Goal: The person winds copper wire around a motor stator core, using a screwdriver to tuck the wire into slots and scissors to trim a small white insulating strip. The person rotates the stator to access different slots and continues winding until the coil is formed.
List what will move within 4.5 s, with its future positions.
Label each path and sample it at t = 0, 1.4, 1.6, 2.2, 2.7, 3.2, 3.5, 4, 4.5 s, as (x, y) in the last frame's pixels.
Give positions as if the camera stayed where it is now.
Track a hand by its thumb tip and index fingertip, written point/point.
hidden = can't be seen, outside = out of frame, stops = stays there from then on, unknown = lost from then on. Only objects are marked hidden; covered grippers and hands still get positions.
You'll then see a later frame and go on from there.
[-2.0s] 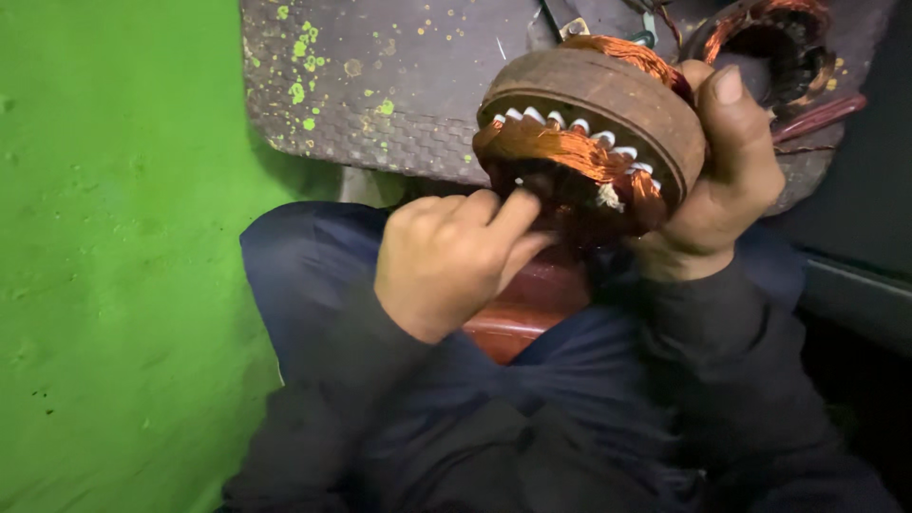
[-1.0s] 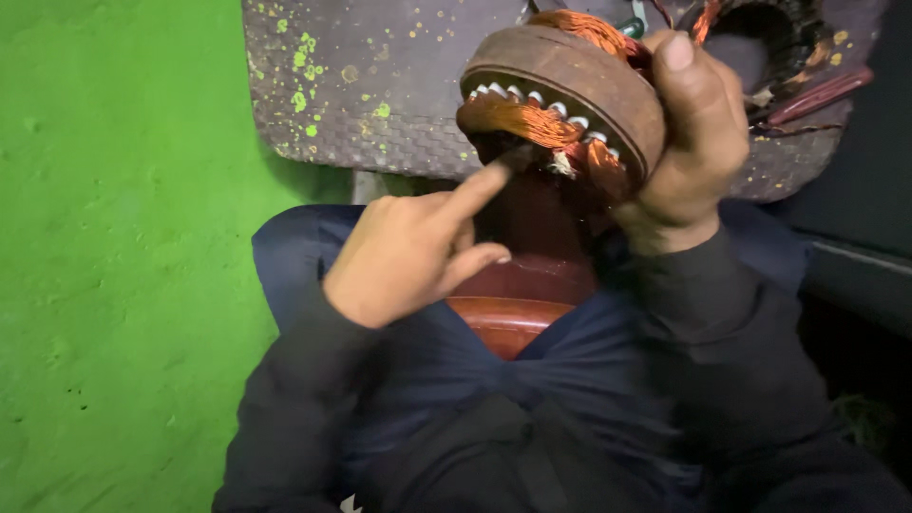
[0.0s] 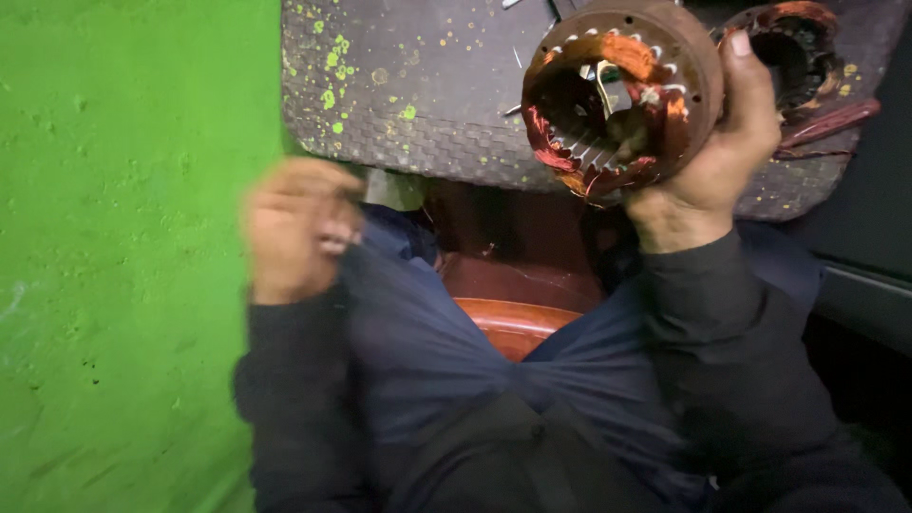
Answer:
rusty motor stator with bright copper windings: (621, 100) (521, 142) (524, 143) (529, 151) (530, 123) (498, 141) (488, 152) (455, 139) (460, 146)
left hand: (328, 170)/(342, 178) (495, 131)/(498, 91) (495, 133)/(494, 94) (514, 148)/(494, 100) (420, 143)/(510, 100) (459, 167)/(466, 86) (450, 178)/(455, 93) (433, 178)/(419, 90) (446, 174)/(426, 87)
right hand: (752, 43)/(681, 19) (517, 177)/(535, 155) (521, 174)/(536, 157) (521, 193)/(537, 171) (522, 164)/(536, 138) (525, 136)/(539, 99) (530, 140)/(533, 123) (512, 129)/(523, 79) (506, 129)/(508, 93)

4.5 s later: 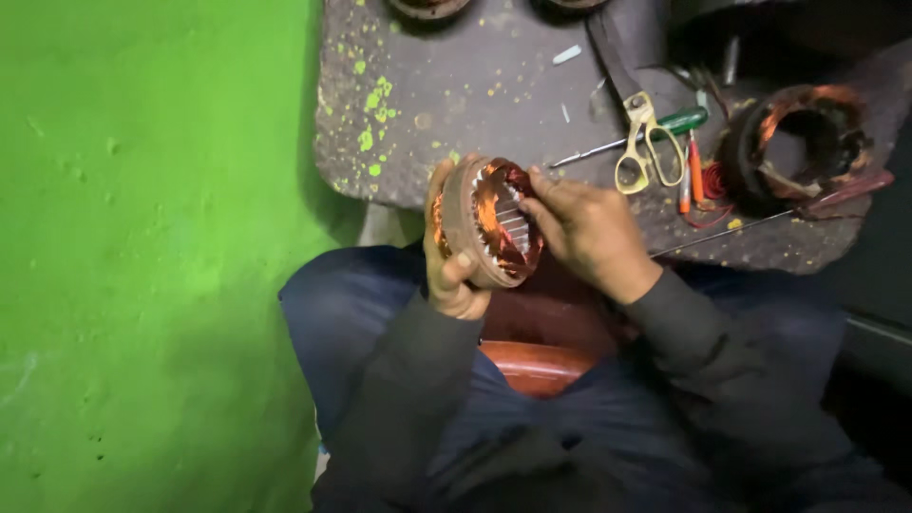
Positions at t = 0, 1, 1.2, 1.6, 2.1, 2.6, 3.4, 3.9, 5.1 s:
rusty motor stator with bright copper windings: (487, 221) (500, 218) (482, 210) (477, 202) (504, 154) (493, 151) (523, 153) (522, 152) (530, 136)
left hand: (475, 251)/(451, 151) (477, 245)/(467, 157) (418, 226)/(448, 161) (434, 229)/(436, 160) (435, 165)/(434, 132) (469, 171)/(442, 143) (489, 178)/(493, 168) (356, 57)/(309, 16) (506, 192)/(517, 163)
right hand: (527, 198)/(532, 164) (537, 192)/(540, 172) (631, 136)/(615, 108) (483, 244)/(508, 181) (565, 84)/(517, 97) (544, 81)/(519, 84) (649, 235)/(627, 238) unknown

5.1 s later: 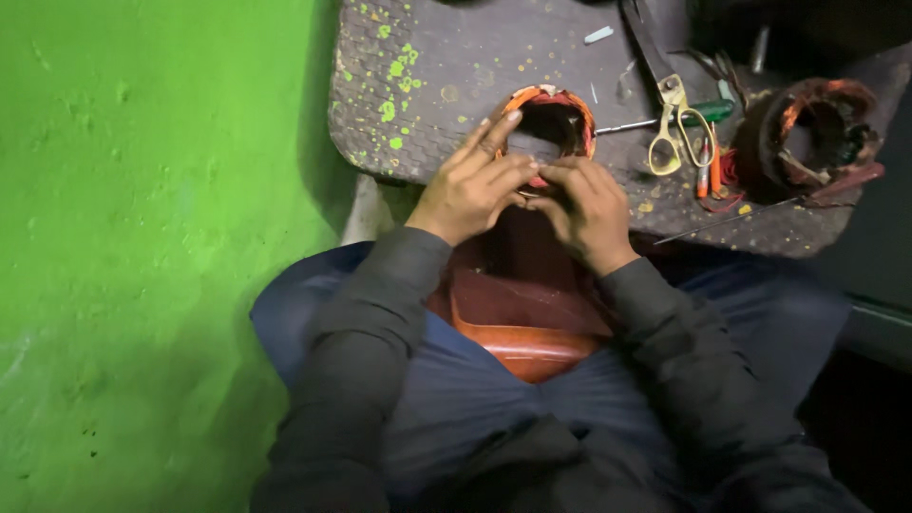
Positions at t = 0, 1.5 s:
rusty motor stator with bright copper windings: (546, 140) (533, 177)
left hand: (518, 194)/(533, 166) (502, 223)/(496, 197)
right hand: (531, 200)/(546, 171) (573, 244)/(584, 214)

